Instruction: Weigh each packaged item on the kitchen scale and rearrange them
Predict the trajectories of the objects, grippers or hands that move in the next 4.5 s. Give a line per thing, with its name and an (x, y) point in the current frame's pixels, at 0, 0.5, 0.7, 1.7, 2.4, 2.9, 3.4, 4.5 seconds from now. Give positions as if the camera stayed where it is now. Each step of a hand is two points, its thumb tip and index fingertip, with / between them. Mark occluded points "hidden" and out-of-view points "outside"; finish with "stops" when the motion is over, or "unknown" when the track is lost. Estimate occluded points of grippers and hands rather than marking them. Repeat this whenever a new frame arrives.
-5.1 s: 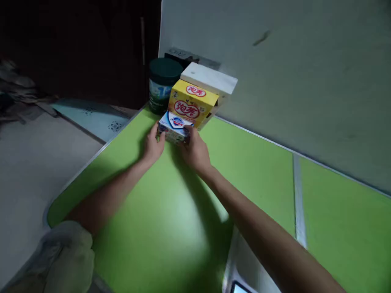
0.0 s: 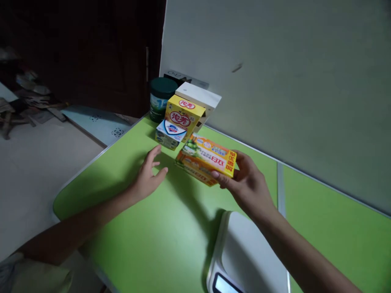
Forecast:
white and blue soap box: (170, 134) (166, 139) (167, 138) (166, 141) (168, 133) (138, 129) (151, 119) (174, 117)
orange-yellow soap pack: (206, 160) (178, 119) (178, 120) (177, 121) (218, 164) (173, 135) (175, 136) (177, 139)
left hand: (165, 168)/(162, 146) (181, 142)/(152, 118) (182, 143)/(155, 118) (182, 148)/(152, 124) (175, 146)/(152, 124) (148, 145)/(113, 114) (161, 135)/(128, 105) (185, 144)/(160, 114)
right hand: (210, 172)/(222, 154) (177, 123)/(193, 109) (179, 127)/(196, 109) (177, 133)/(188, 115) (223, 169)/(236, 159) (174, 144)/(180, 133) (174, 139)/(174, 132) (199, 169)/(196, 158)

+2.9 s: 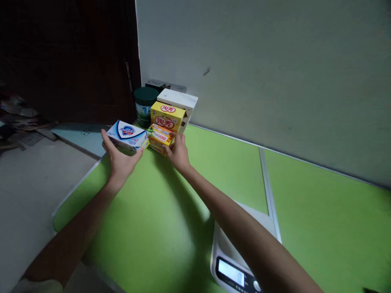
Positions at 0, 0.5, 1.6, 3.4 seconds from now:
white and blue soap box: (128, 138) (139, 126) (159, 122) hidden
left hand: (140, 150)/(103, 127) (150, 140)/(116, 117) (172, 144)/(146, 121) unknown
right hand: (164, 146)/(167, 136) (163, 141)/(162, 136) (188, 164)/(184, 155) unknown

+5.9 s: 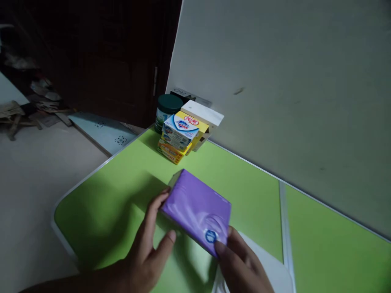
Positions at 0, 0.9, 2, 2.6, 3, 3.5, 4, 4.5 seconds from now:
purple tissue pack: (197, 210) (147, 138) (144, 132) hidden hidden hidden (143, 128) (143, 128)
left hand: (169, 230)/(165, 195) (129, 133)/(133, 130) (158, 144)/(154, 132) outside outside outside unknown
right hand: (217, 238)/(211, 227) (136, 174)/(136, 149) (181, 253)/(170, 213) unknown

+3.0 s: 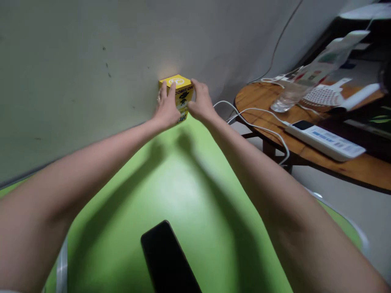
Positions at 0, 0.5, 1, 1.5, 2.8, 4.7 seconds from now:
tall yellow box with round white logo: (179, 96) (179, 105) outside outside outside outside
left hand: (179, 113)/(176, 87) (177, 120)/(166, 92) unknown

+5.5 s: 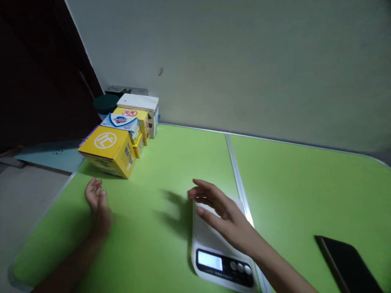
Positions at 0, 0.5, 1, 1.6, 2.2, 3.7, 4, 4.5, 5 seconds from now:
tall yellow box with round white logo: (109, 151) (109, 151) (109, 151) (109, 151) (109, 151) (180, 190) (266, 215) (256, 209) (255, 206)
left hand: (101, 187)/(94, 177) (196, 198)/(192, 184) (198, 201)/(197, 186) (199, 203)/(198, 187) (180, 213)/(176, 189) (149, 223)/(143, 190) (209, 247)/(223, 215) (211, 239)/(218, 205) (191, 223)/(197, 191)
right hand: (197, 206)/(191, 182) (259, 210)/(246, 194) (259, 215)/(243, 197) (255, 214)/(243, 198) (255, 211)/(254, 195) (187, 236)/(195, 161) (296, 285)/(290, 186) outside/(286, 183) (313, 272)/(287, 185)

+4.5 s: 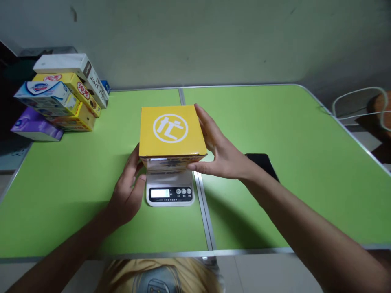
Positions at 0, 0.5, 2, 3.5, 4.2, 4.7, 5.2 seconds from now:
tall yellow box with round white logo: (172, 138) (172, 137) (333, 84) (325, 54) (334, 52) (325, 55) (359, 38)
left hand: (144, 174)/(141, 144) (128, 167)/(119, 137) (299, 113)/(306, 80) (287, 88)/(287, 84) (295, 84)/(289, 88) (288, 88)/(284, 86) (237, 124)/(238, 116)
right hand: (187, 175)/(185, 107) (199, 166)/(197, 113) (323, 111)/(313, 102) (306, 77)/(305, 75) unknown

